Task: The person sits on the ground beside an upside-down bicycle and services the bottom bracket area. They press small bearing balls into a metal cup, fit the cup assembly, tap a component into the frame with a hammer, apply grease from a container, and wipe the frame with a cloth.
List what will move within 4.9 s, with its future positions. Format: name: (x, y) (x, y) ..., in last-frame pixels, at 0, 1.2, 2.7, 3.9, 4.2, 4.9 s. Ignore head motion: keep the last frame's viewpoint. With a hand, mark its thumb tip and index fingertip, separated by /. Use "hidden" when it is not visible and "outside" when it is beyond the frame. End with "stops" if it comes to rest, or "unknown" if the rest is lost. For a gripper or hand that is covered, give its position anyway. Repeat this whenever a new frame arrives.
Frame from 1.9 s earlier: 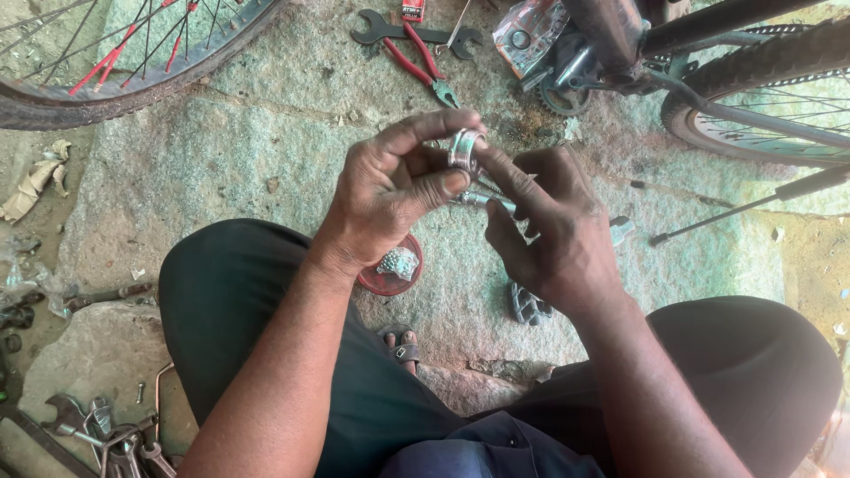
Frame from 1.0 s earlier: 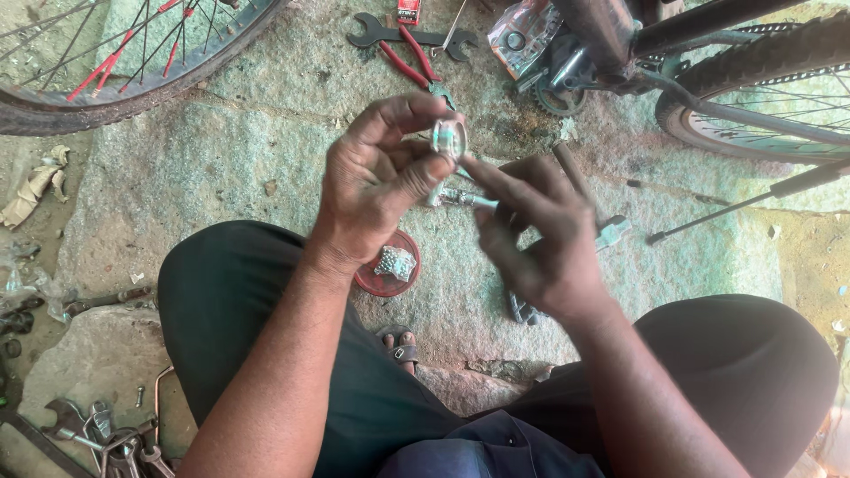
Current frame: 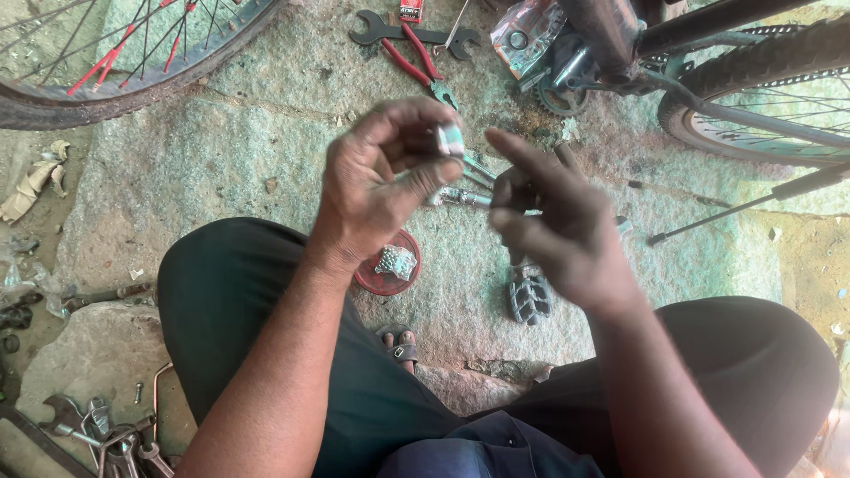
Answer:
silver metal bearing cup: (450, 139) (471, 156) (469, 129) (442, 182) stops
left hand: (457, 169)/(449, 133) (459, 166)/(473, 137) (482, 143)/(473, 121) (439, 193)/(427, 163) (421, 261)/(420, 237) (415, 271)/(418, 258)
right hand: (494, 224)/(482, 151) (541, 183)/(519, 179) (753, 141)/(717, 131) (645, 148)/(630, 142) (554, 168)/(547, 156) (520, 209)/(521, 200)

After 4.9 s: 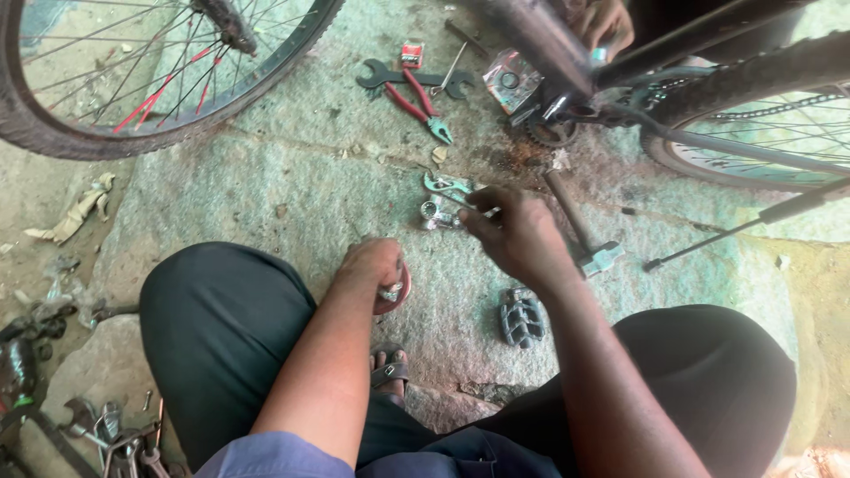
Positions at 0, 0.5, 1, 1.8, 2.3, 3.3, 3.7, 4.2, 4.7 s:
clear packet of bearing balls: (392, 289) (462, 238) (483, 217) (551, 212) (573, 219) (555, 224) (544, 224) (539, 227) (537, 229)
left hand: (392, 285)/(396, 272) (456, 256)/(445, 247) (508, 226)/(504, 192) (418, 12)/(421, 26) (417, 19)/(411, 38) (407, 29)/(396, 52) (419, 72)/(398, 59) (408, 25)/(394, 47) outside/(375, 26)
right hand: (461, 215)/(468, 210) (460, 278)/(465, 229) (499, 249)/(490, 232) (588, 191)/(591, 188) (589, 185)/(589, 188) (553, 194)/(560, 194) (539, 196)/(544, 199) (533, 197)/(539, 197) (531, 200)/(535, 201)

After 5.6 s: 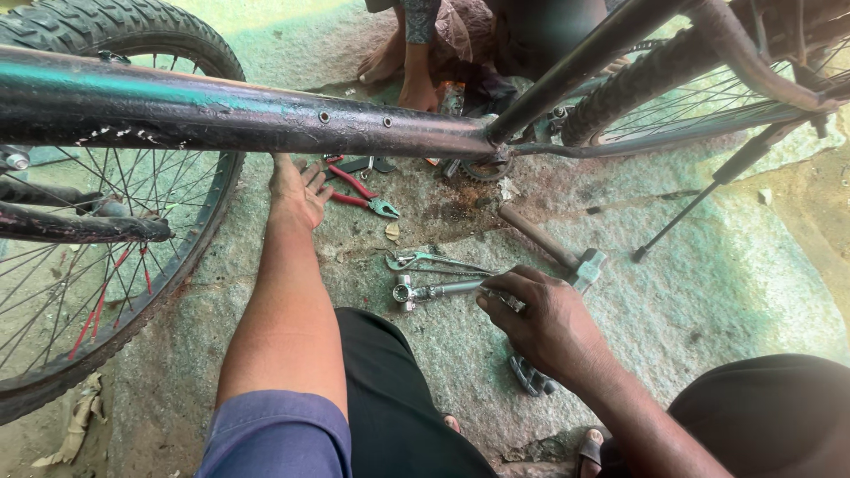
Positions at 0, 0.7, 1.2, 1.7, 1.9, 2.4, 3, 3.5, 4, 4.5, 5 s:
clear packet of bearing balls: (505, 300) (503, 308) (502, 309) (500, 311) (500, 311) (499, 313) (526, 295) (589, 251) (569, 253) (550, 247) (537, 258)
small red cardboard box: (332, 158) (332, 158) (332, 158) (332, 158) (332, 158) (327, 163) (362, 194) (495, 252) (511, 257) (519, 254) (514, 260)
left hand: (273, 137)/(302, 159) (274, 140)/(299, 163) (308, 156)/(309, 174) (317, 158)/(308, 170) (338, 169)/(308, 170) (350, 177)/(295, 158) (365, 217)/(360, 192) (494, 276)/(500, 225) (542, 277)/(514, 239) (550, 269)/(537, 222) (543, 283)/(528, 224)
right hand: (480, 303)/(488, 292) (476, 314)/(481, 296) (475, 314)/(481, 299) (474, 315)/(479, 300) (475, 316)/(480, 299) (475, 319)/(480, 303) (499, 299)/(502, 290) (566, 254)/(568, 244) (589, 246)/(582, 232) (566, 255)/(573, 242) (549, 270)/(553, 244)

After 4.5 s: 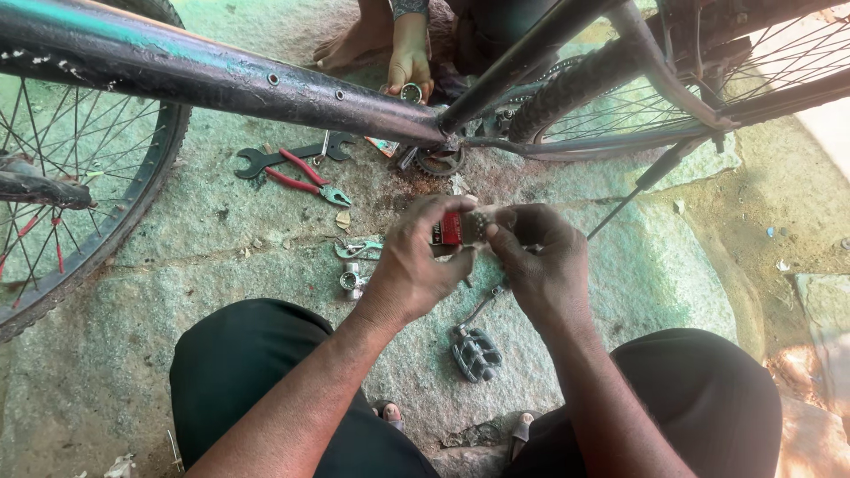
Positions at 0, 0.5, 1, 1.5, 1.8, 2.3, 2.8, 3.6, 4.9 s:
clear packet of bearing balls: (481, 224) (468, 234) (469, 237) (468, 233) hidden hidden hidden hidden hidden
left hand: (479, 244)/(469, 200) (473, 259)/(462, 204) (474, 264)/(468, 206) (473, 261)/(472, 206) (477, 264)/(485, 201) (475, 229)/(465, 221) (478, 259)/(475, 204) (474, 260)/(481, 214) (449, 246)/(448, 222)
right hand: (494, 232)/(502, 221) (478, 244)/(484, 221) (474, 240)/(489, 233) (471, 253)/(484, 234) (471, 251)/(468, 241) (487, 236)/(481, 217) (481, 235)/(489, 229) (473, 250)/(470, 235) (459, 242)/(463, 210)

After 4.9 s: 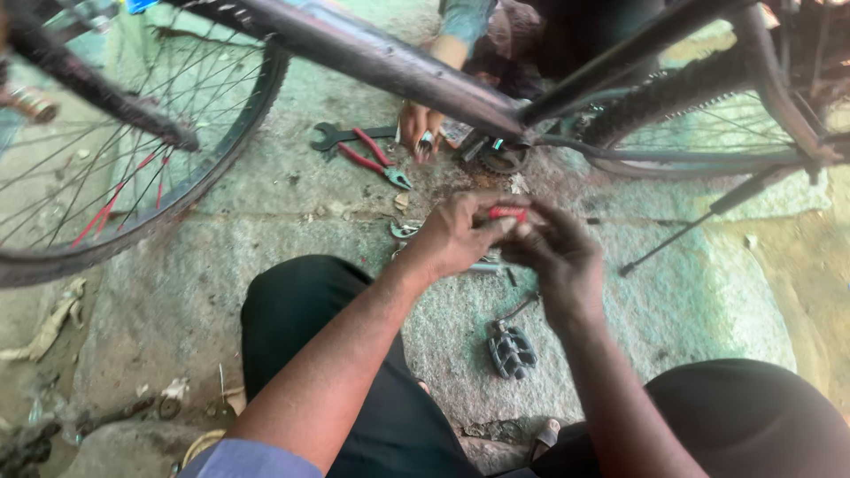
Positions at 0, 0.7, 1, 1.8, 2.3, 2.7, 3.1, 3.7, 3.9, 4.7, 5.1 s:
small red cardboard box: (507, 214) (61, 391) (193, 451) (133, 431) (85, 415) (87, 416) (273, 345) (433, 296) (441, 304) (446, 305) (435, 290)
round green container: hidden (225, 455) (225, 455) (198, 434) (104, 369) (113, 367) (293, 304) (444, 240) (446, 246) stops
round pale yellow lid: hidden (221, 452) (221, 452) (191, 439) (91, 382) (95, 381) (304, 302) (456, 218) (471, 237) (471, 248) (468, 248)
silver metal bearing cup: (426, 139) (426, 139) (426, 139) (426, 139) (479, 231) (486, 263) (492, 294) (500, 331) stops
left hand: (511, 229)/(512, 207) (106, 381)/(68, 374) (207, 443)/(183, 440) (232, 442)/(155, 436) (145, 374)/(137, 380) (156, 383)/(141, 376) (333, 366)/(279, 227) (389, 228)/(465, 233) (402, 239)/(469, 231) (402, 227)/(463, 230) (421, 225)/(448, 220)

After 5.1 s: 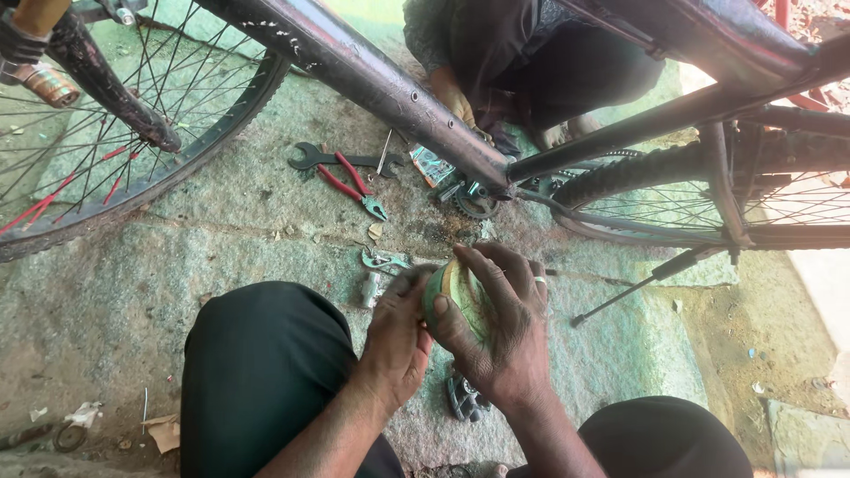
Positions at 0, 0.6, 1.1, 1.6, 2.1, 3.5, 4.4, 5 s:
small red cardboard box: (425, 339) (428, 294) (431, 256) (439, 254) (447, 251) (473, 301) stops
round green container: (445, 300) (420, 303) (436, 292) (418, 303) (437, 307) (457, 320) (471, 317) (468, 318)
round pale yellow lid: (467, 301) (440, 303) (455, 296) (433, 306) (528, 323) (495, 366) (501, 365) (485, 373)
left hand: (420, 273)/(441, 269) (400, 267)/(427, 251) (402, 266)/(462, 277) (398, 260)/(450, 265) (401, 247)/(448, 256) (421, 264)/(467, 286) (441, 266)/(467, 291) (456, 277)/(465, 286)
right hand: (438, 306)/(464, 250) (414, 306)/(445, 255) (424, 294)/(462, 246) (386, 315)/(425, 251) (546, 263)/(522, 261) (476, 306)/(486, 285) (484, 290)/(501, 278) (462, 314)/(484, 284)

